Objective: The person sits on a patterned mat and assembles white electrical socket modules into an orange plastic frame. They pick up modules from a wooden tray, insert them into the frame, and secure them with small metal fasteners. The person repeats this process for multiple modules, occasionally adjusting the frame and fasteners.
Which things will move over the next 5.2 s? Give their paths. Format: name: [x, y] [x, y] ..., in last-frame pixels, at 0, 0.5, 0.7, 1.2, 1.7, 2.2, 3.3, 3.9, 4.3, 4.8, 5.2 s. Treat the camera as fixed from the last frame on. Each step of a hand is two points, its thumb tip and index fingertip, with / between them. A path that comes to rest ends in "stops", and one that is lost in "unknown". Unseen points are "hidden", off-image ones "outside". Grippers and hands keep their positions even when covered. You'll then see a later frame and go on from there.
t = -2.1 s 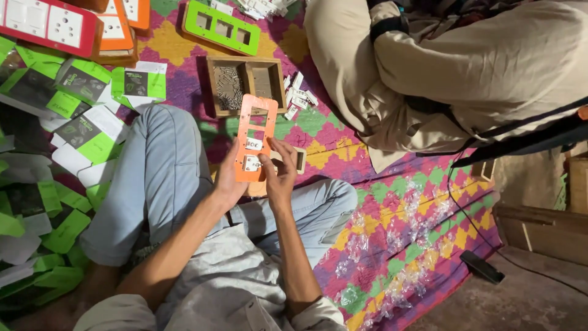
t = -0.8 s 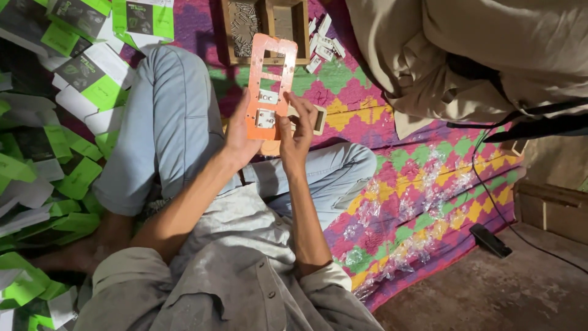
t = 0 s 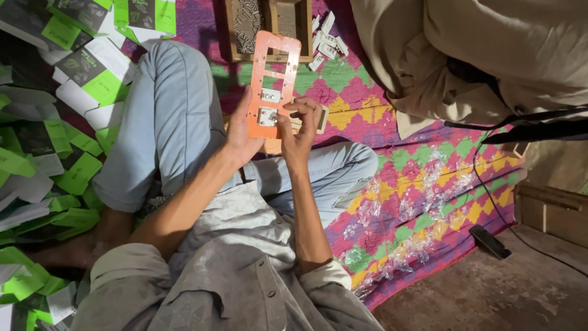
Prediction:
orange plastic socket frame: [273, 85] [274, 85] [278, 85] [281, 101] [267, 94] [240, 77] [246, 82] [253, 88] [273, 101] [283, 107] [287, 110]
left hand: [245, 88]/[272, 86] [248, 90]/[273, 86] [262, 98]/[276, 94] [284, 110]/[280, 97] [275, 101]/[267, 92] [252, 87]/[242, 79] [256, 89]/[247, 82] [264, 96]/[254, 87] [282, 110]/[271, 101] [289, 120]/[280, 108] [287, 124]/[282, 113]
right hand: [277, 113]/[287, 104] [279, 115]/[288, 110] [282, 123]/[293, 106] [295, 130]/[295, 110] [289, 59]/[288, 52] [240, 36]/[242, 33] [241, 38]/[247, 38] [299, 61]/[304, 57] [313, 122]/[313, 118] [296, 122]/[298, 118] [295, 120]/[302, 114]

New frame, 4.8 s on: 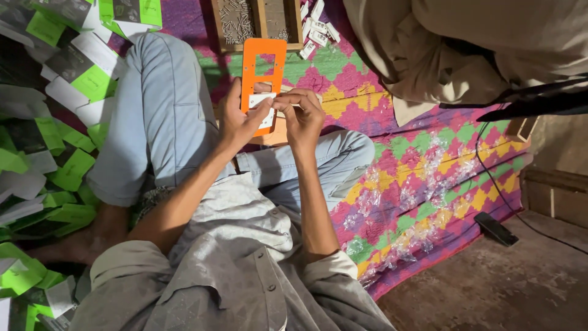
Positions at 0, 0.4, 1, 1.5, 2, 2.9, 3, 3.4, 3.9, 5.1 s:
orange plastic socket frame: [263, 87] [268, 90] [276, 84] [283, 99] [287, 106] [270, 73] [252, 51] [226, 51] [231, 52] [262, 122]
left hand: [269, 100]/[259, 88] [267, 105]/[261, 94] [288, 141]/[288, 94] [286, 141]/[294, 100] [291, 147]/[299, 107] [268, 107]/[257, 70] [242, 79]/[246, 60] [195, 43]/[240, 44] [200, 41]/[241, 42] [241, 111]/[265, 111]
right hand: [277, 103]/[280, 99] [278, 101]/[285, 96] [298, 105]/[295, 99] [311, 103]/[309, 100] [314, 108]/[312, 106] [283, 16]/[286, 11] [270, 8]/outside [267, 3]/outside [268, 3]/outside [277, 127]/[277, 118]

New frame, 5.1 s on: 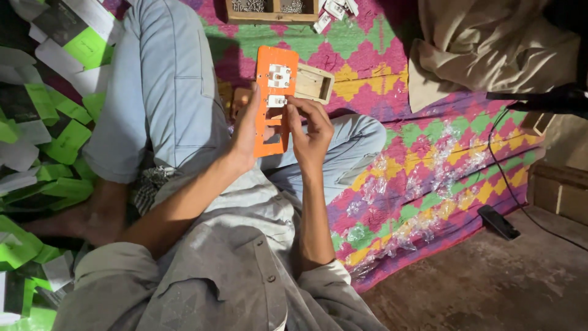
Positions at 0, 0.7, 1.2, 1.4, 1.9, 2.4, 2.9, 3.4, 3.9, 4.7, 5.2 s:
orange plastic socket frame: [275, 101] [275, 100] [277, 101] [279, 100] [276, 96] [275, 95] [274, 94] [274, 95] [275, 94] [275, 94] [270, 89]
left hand: [252, 88]/[278, 90] [251, 86]/[278, 91] [256, 84]/[284, 93] [256, 82]/[286, 91] [249, 79]/[280, 89] [249, 79]/[279, 89] [248, 78]/[281, 85] [248, 78]/[280, 86] [249, 76]/[283, 83] [249, 76]/[281, 87] [256, 82]/[279, 83]
right hand: [291, 109]/[291, 98] [290, 104]/[290, 97] [289, 104]/[295, 99] [285, 112]/[302, 92] [283, 121]/[297, 99] [282, 114]/[293, 107] [281, 112]/[294, 106] [280, 113]/[292, 105] [281, 113]/[293, 97] [283, 112]/[293, 105] [251, 159]/[272, 111]

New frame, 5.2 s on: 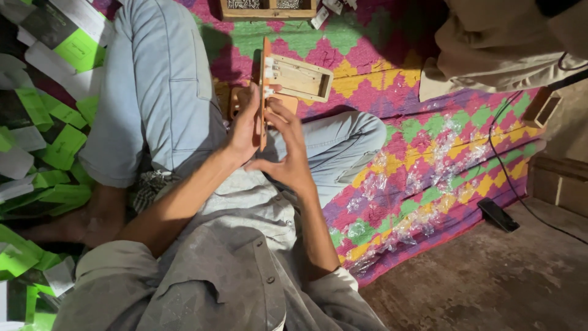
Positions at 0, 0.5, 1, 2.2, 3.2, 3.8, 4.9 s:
orange plastic socket frame: [266, 94] [286, 95] [300, 109] [293, 108] [288, 104] [287, 106] [241, 54]
white switch module: hidden hidden hidden hidden [310, 105] [302, 114] hidden
left hand: [251, 87]/[275, 86] [271, 97]/[265, 87] [289, 106]/[257, 71] [280, 128]/[279, 91] [279, 125]/[271, 87] [275, 126]/[270, 88] [262, 86]/[219, 54]
right hand: [248, 165]/[268, 117] [333, 120]/[316, 113] [349, 115]/[336, 106] outside [321, 112]/[324, 98] [319, 117]/[310, 105] [243, 114]/[258, 93]

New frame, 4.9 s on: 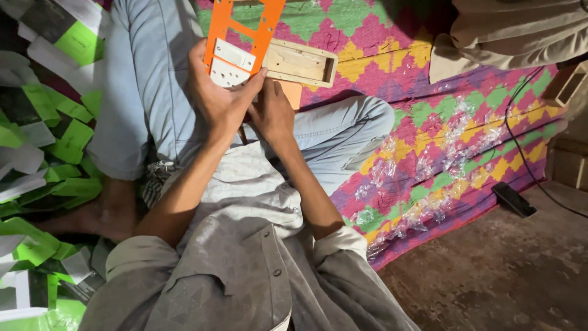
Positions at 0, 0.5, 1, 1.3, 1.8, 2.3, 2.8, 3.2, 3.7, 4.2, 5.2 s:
orange plastic socket frame: [241, 39] [263, 47] [252, 44] [249, 43] [247, 35] [202, 18] [207, 14] [206, 17] [211, 26] [210, 31] [279, 50]
white switch module: hidden [305, 93] [314, 106] hidden hidden hidden hidden hidden hidden hidden [316, 109]
smartphone in orange case: [288, 94] [288, 94] [288, 94] [279, 90] [276, 86] [271, 91] [327, 146] [344, 126] [344, 132] [259, 87] [285, 95]
left hand: [263, 72]/[217, 40] [271, 81]/[230, 45] [270, 77]/[225, 43] [270, 76]/[224, 42] [266, 74]/[220, 38] [239, 53]/[184, 23] [235, 50]/[188, 22] [240, 51]/[186, 19] [244, 50]/[193, 25] [245, 51]/[194, 28] [277, 79]/[246, 38]
right hand: [247, 102]/[261, 80] [306, 105]/[308, 96] [325, 106]/[326, 102] [274, 109]/[276, 98] [270, 104]/[274, 74] [275, 118]/[296, 70] [330, 201]/[386, 140] [351, 174]/[341, 130] [360, 142]/[325, 123] [266, 111]/[276, 68] [315, 117]/[314, 96]

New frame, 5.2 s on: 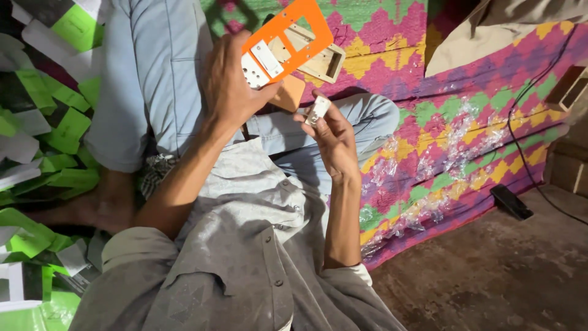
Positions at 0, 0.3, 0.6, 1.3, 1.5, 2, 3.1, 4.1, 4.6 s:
orange plastic socket frame: [282, 48] [285, 52] [290, 63] [288, 68] [290, 67] [279, 83] [278, 80] [283, 66] [286, 67]
white switch module: [318, 109] [319, 107] [305, 85] [292, 68] [294, 67] [284, 81] [285, 78] [286, 64] [290, 66]
left hand: [279, 77]/[248, 34] [282, 79]/[254, 38] [280, 92]/[264, 47] [282, 92]/[269, 49] [284, 93]/[272, 48] [265, 104]/[262, 55] [261, 98]/[264, 52] [273, 89]/[263, 52] [279, 94]/[266, 43]
right hand: [316, 118]/[315, 96] [318, 118]/[321, 97] [298, 97]/[316, 86] [296, 77]/[304, 73] [298, 74]/[310, 71] outside outside [315, 63]/[314, 55] [295, 62]/[296, 50]

